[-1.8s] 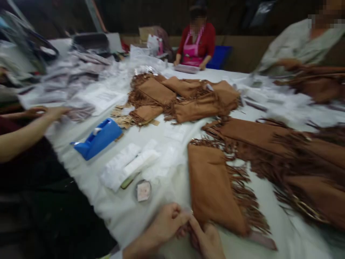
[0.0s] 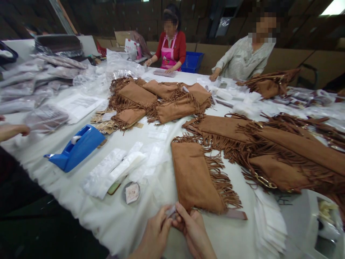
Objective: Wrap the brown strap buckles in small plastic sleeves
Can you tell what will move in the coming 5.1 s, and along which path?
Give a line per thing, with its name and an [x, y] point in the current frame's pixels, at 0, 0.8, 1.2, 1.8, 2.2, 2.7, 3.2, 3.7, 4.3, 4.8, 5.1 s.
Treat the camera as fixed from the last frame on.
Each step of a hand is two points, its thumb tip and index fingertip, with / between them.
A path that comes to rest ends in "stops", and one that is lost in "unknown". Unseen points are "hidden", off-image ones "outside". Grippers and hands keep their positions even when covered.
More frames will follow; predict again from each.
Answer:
brown fringed suede pouch with strap: [194, 177] [199, 177] [200, 180] [204, 185] [202, 185] [197, 183] [195, 182] [193, 184] [193, 182] [196, 183] [198, 184]
small clear plastic sleeve: [171, 212] [181, 224] [186, 217] [194, 227] [190, 224] [184, 223] [183, 222] [182, 223] [183, 225] [184, 223] [188, 225]
left hand: [171, 219]/[176, 211] [189, 210]/[186, 220] [192, 216]/[184, 223] [202, 227]/[193, 232] [192, 224]/[187, 230] [188, 221]/[184, 230] [181, 223]/[183, 228] [180, 223]/[182, 229] [184, 220]/[184, 231] [187, 217]/[184, 223] [188, 222]/[183, 230]
right hand: [175, 203]/[178, 214] [188, 209]/[193, 224] [194, 216]/[197, 225] outside outside [226, 252]/[221, 257] [187, 220]/[187, 234] [184, 216]/[183, 230] [188, 217]/[189, 232] [187, 220]/[186, 232] [190, 223]/[189, 230]

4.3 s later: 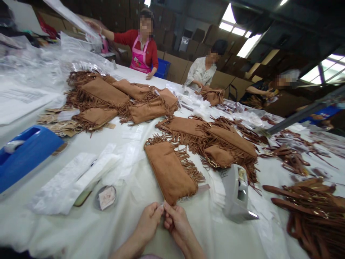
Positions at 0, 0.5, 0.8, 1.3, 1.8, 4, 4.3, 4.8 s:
brown fringed suede pouch with strap: [169, 171] [169, 171] [170, 172] [169, 173] [171, 169] [138, 55] [122, 83] [122, 83]
brown fringed suede pouch with strap: hidden hidden hidden hidden hidden [304, 128] [304, 128] [190, 127]
small clear plastic sleeve: [162, 209] [163, 207] [167, 207] [163, 205] [169, 204] hidden hidden hidden
left hand: [163, 204]/[163, 214] [165, 201]/[163, 207] [167, 204]/[163, 213] [166, 202]/[162, 207] [169, 202]/[166, 205] [132, 75]/[121, 75] [145, 146]/[145, 146] unknown
right hand: [166, 200]/[168, 213] [166, 203]/[165, 214] [168, 205]/[167, 212] [175, 209]/[175, 206] [175, 203]/[180, 190] [200, 199]/[198, 194] [219, 176]/[220, 174] [192, 132]/[193, 134]

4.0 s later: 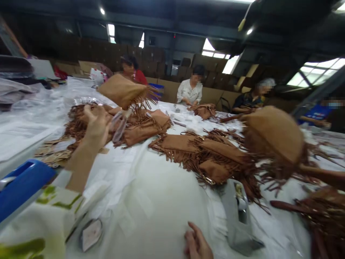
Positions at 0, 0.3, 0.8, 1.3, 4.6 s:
brown fringed suede pouch with strap: [123, 91] [110, 113] stops
brown fringed suede pouch with strap: [274, 137] [274, 137] [178, 144] [190, 167] hidden
left hand: [110, 109]/[105, 109] [125, 170]/[128, 169] unknown
right hand: [192, 225]/[192, 219] [209, 195]/[211, 192] [180, 149]/[182, 151] [196, 163]/[193, 161] unknown

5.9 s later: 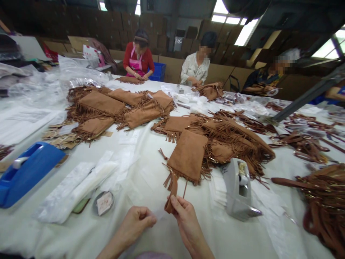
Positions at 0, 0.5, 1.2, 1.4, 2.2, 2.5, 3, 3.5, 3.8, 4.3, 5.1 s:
brown fringed suede pouch with strap: [188, 155] [187, 155] [188, 155] [188, 156] [189, 164] [190, 165] [190, 166] [185, 170] stops
small clear plastic sleeve: [157, 217] [156, 219] [154, 223] [149, 231] [148, 219] [153, 219] [151, 218] [157, 206] [156, 206] [151, 213] [162, 201]
left hand: [156, 218]/[153, 225] [155, 221]/[149, 229] [163, 213]/[163, 222] [161, 219]/[158, 235] [163, 199]/[158, 214] [169, 196]/[166, 210] [163, 205]/[160, 211] [167, 197]/[162, 204] [164, 192]/[161, 201] [163, 193]/[161, 202] [169, 187]/[169, 192]
right hand: [171, 196]/[167, 201] [166, 196]/[166, 208] [164, 195]/[163, 204] [166, 186]/[167, 192] [168, 181]/[169, 189] [170, 181]/[169, 186] [171, 183]/[173, 188] [167, 188]/[168, 194] [176, 191]/[178, 192] [173, 191]/[169, 197] [172, 186]/[169, 193]

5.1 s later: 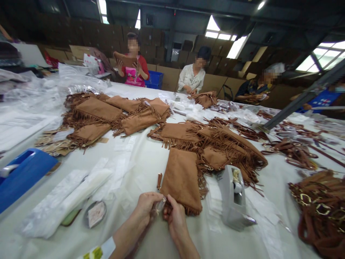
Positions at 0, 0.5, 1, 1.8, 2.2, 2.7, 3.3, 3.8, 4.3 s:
small clear plastic sleeve: [156, 210] [155, 213] [149, 213] [152, 207] [154, 202] [158, 201] [155, 210] [152, 208] [154, 206]
left hand: [164, 195]/[163, 200] [161, 203]/[162, 216] [154, 201]/[154, 211] [153, 198]/[153, 209] [154, 199]/[154, 206] [155, 204]/[161, 198] [156, 206]/[157, 210] [154, 207]/[152, 216] [156, 205]/[152, 217]
right hand: [167, 194]/[163, 201] [162, 196]/[162, 205] [157, 195]/[157, 203] [155, 195]/[155, 202] [156, 193]/[156, 202] [157, 194]/[158, 203] [158, 192]/[158, 204] [205, 199]/[200, 201] [255, 212]/[252, 214]

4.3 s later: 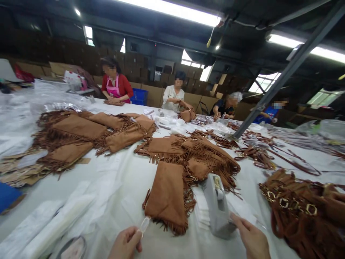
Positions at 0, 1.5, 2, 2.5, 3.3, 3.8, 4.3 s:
brown fringed suede pouch with strap: [167, 194] [166, 192] [168, 193] [168, 193] [169, 191] [170, 189] [171, 187]
small clear plastic sleeve: [143, 228] [147, 230] [147, 232] [143, 236] [151, 220] hidden hidden
left hand: [145, 226]/[141, 241] [147, 235]/[146, 247] [146, 235]/[143, 228] [145, 229]/[145, 238] [148, 213]/[148, 219] unknown
right hand: [233, 214]/[232, 217] [146, 228]/[149, 243] [145, 229]/[150, 243] [150, 232]/[149, 240] [147, 210]/[149, 220] unknown

